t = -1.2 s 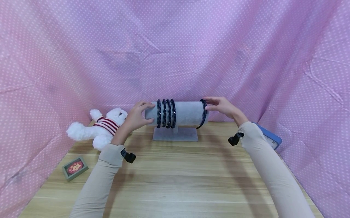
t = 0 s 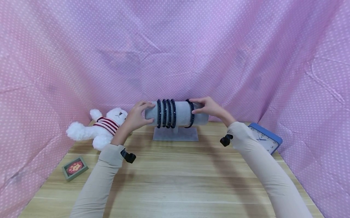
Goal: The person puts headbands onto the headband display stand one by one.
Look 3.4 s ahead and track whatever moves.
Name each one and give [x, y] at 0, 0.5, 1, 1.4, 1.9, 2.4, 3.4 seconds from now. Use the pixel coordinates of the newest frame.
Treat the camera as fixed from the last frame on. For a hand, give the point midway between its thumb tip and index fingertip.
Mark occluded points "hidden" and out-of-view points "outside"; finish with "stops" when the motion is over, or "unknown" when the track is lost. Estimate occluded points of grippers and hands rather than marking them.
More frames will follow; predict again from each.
black toothed headband: [191, 113] [187, 113] [185, 113] [182, 114] [180, 113] [179, 114] hidden
right hand: [190, 106] [185, 107] [182, 106] [179, 106] [178, 106] [177, 108] unknown

